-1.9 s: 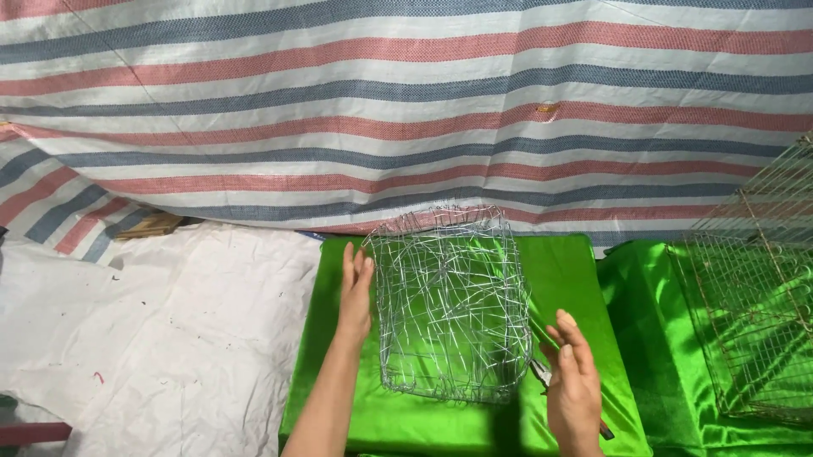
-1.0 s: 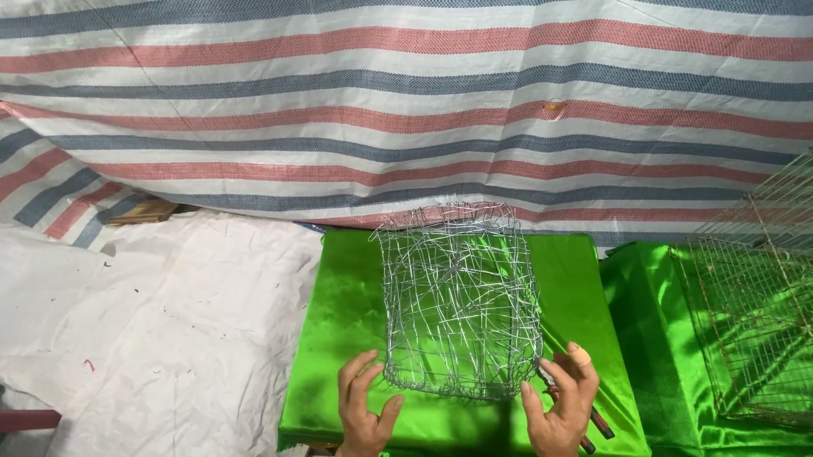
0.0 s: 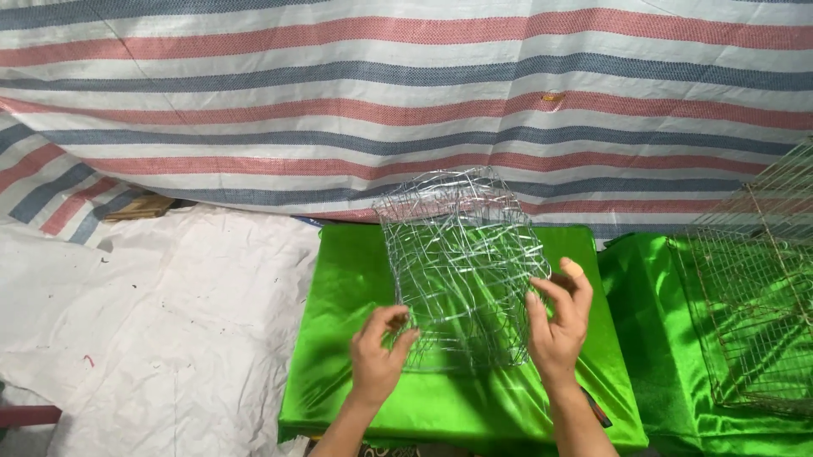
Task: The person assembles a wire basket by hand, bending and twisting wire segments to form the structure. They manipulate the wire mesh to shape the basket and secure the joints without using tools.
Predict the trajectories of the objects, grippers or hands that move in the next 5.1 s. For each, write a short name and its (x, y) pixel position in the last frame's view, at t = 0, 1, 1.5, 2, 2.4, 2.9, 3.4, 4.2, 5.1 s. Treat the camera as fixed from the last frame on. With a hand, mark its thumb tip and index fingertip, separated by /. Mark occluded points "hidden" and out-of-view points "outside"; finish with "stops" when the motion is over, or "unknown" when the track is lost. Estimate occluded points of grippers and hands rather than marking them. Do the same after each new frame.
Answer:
silver wire mesh basket: (462, 270) (459, 258) (451, 282) (454, 283) (457, 287) stops
left hand: (417, 330)/(406, 310) (384, 295)/(376, 279) (378, 316)/(378, 307) (375, 279)/(371, 274) (370, 253)/(370, 252) (381, 265)/(384, 265) (384, 259)/(391, 263) (369, 275)/(377, 263) (393, 312)/(390, 296)
right hand: (532, 294)/(535, 281) (523, 337)/(538, 314) (529, 365)/(549, 339) (557, 252)/(562, 237) (514, 239)/(515, 226) (504, 237)/(503, 230) (500, 238)/(500, 233) (531, 277)/(531, 272) (526, 287)/(524, 272)

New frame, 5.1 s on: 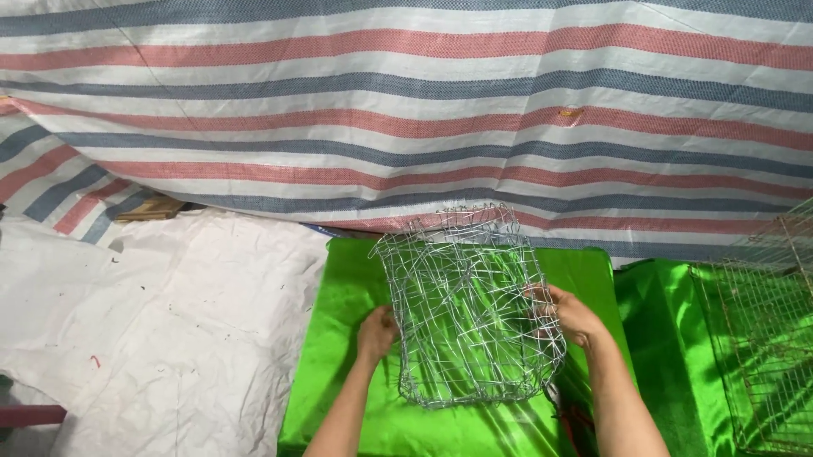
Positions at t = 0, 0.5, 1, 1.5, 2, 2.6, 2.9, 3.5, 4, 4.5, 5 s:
silver wire mesh basket: (469, 306) (464, 309) (462, 310) (465, 308) (469, 313) (541, 319) (545, 309) (534, 305) (489, 322) (457, 313) (452, 312)
left hand: (401, 326)/(398, 310) (387, 312)/(389, 306) (393, 313)/(395, 308) (389, 314)/(391, 309) (390, 315)/(393, 303) (417, 305)/(427, 300) (422, 291)/(423, 278) (414, 288)/(419, 294) (391, 310)/(400, 310) (397, 323)/(397, 308) (429, 310)/(433, 297)
right hand: (537, 307)/(536, 290) (525, 312)/(520, 296) (549, 316)/(524, 302) (540, 295)/(523, 295) (545, 298)/(533, 296) (553, 299)/(539, 292) (558, 303)/(551, 297) (544, 312)/(543, 292) (530, 318)/(527, 301) (545, 313)/(532, 305) (499, 367)/(501, 346)

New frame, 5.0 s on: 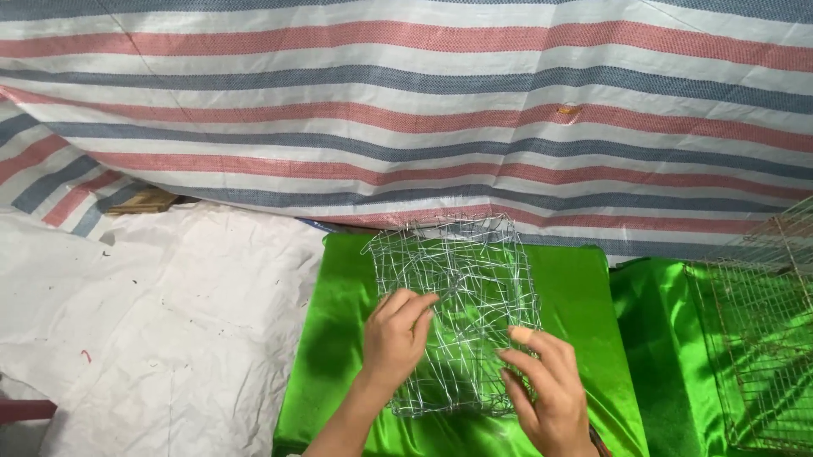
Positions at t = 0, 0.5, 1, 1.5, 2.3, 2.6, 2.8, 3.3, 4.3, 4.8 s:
left hand: (430, 311)/(435, 298) (427, 324)/(430, 303) (449, 366)/(447, 348) (450, 369)/(449, 354) (451, 362)/(452, 350) (456, 365)/(460, 348) (457, 369)/(460, 352) (462, 375)/(459, 366) (459, 361)/(453, 367) (439, 356)/(440, 343)
right hand: (502, 370)/(504, 349) (472, 368)/(478, 345) (463, 366)/(474, 346) (478, 376)/(483, 355) (483, 356)/(483, 347) (477, 356)/(482, 349) (467, 367)/(480, 342) (479, 357)/(482, 339) (467, 353)/(468, 329) (496, 366)/(495, 341)

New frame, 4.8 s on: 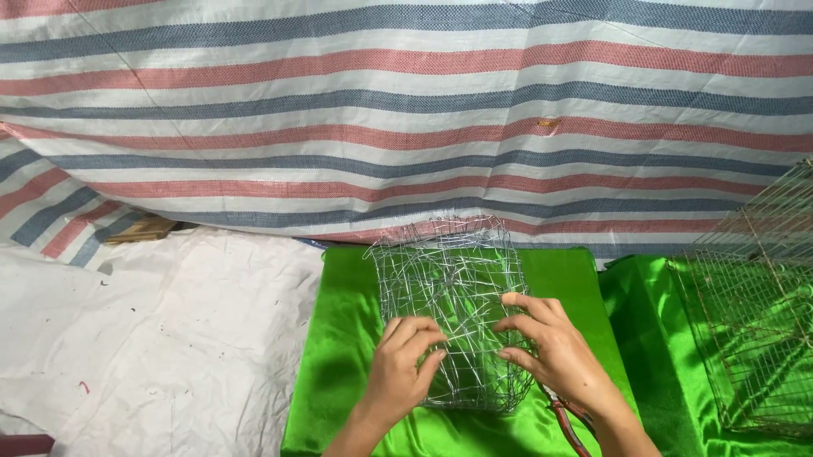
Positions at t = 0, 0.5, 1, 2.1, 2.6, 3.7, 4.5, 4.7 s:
left hand: (445, 348)/(445, 336) (438, 350)/(443, 332) (447, 358)/(445, 339) (441, 350)/(442, 332) (440, 364)/(442, 342) (486, 378)/(475, 327) (463, 371)/(441, 319) (459, 382)/(441, 328)
right hand: (499, 355)/(497, 331) (486, 349)/(479, 327) (461, 358)/(459, 338) (500, 339)/(499, 319) (503, 359)/(504, 338) (522, 345)/(516, 323) (508, 350)/(511, 320) (485, 352)/(494, 316)

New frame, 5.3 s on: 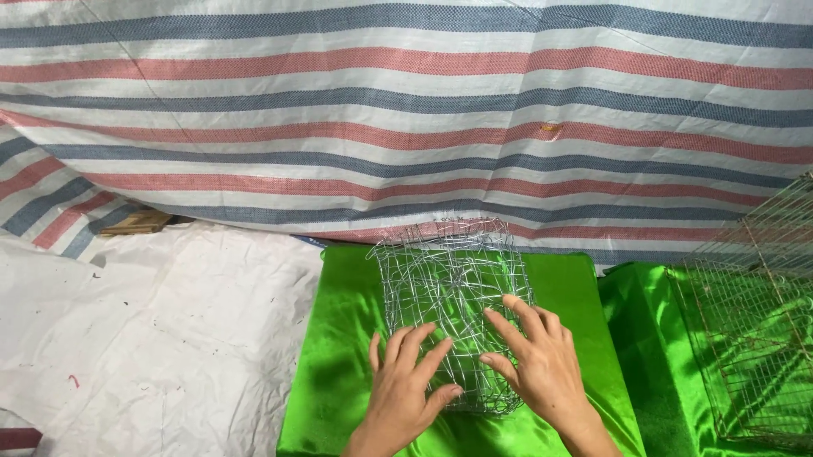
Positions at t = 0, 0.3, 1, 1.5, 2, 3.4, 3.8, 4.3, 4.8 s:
left hand: (462, 386)/(450, 338) (473, 352)/(457, 316) (475, 325)/(458, 323) (472, 321)/(456, 322) (457, 318)/(466, 307) (456, 335)/(453, 305) (461, 335)/(464, 305) (465, 347)/(467, 323) (463, 349)/(469, 333)
right hand: (481, 360)/(490, 311) (482, 366)/(495, 317) (472, 374)/(490, 318) (480, 361)/(494, 323) (483, 320)/(493, 287) (485, 331)/(489, 318) (487, 339)/(487, 321) (515, 348)/(511, 319) (555, 343)/(549, 326)

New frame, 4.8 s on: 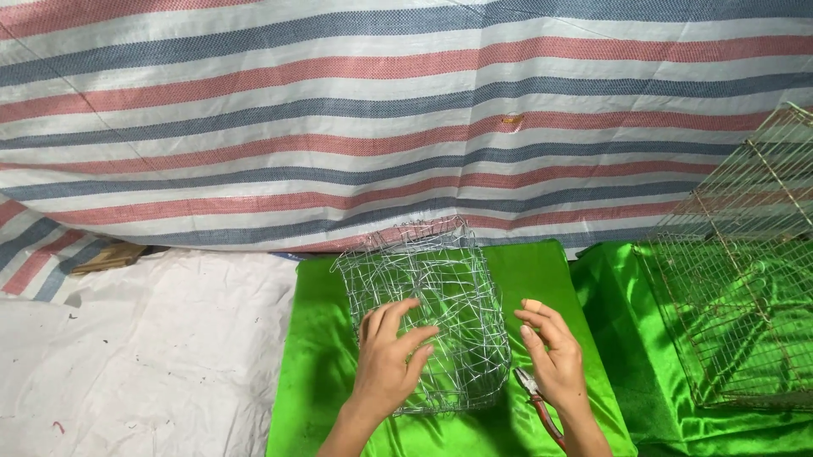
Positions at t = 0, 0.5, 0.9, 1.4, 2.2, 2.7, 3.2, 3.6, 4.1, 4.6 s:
silver wire mesh basket: (426, 317) (426, 317) (419, 318) (416, 327) (432, 337) (432, 338) (427, 332) (426, 321) stops
left hand: (432, 347)/(437, 330) (378, 352)/(375, 334) (380, 393)/(375, 364) (379, 416)/(364, 369) (393, 415)/(395, 399) (402, 414)/(401, 394) (408, 394)/(426, 371) (405, 398)/(421, 374) (410, 388)/(418, 367) (416, 391)/(417, 383)
right hand: (525, 330)/(517, 314) (520, 354)/(522, 325) (448, 360)/(452, 323) (457, 355)/(460, 319) outside/(460, 451) (408, 409)/(433, 383) (406, 405)/(440, 392) (408, 400)/(432, 392) (414, 398)/(426, 397) (421, 398)/(427, 393)

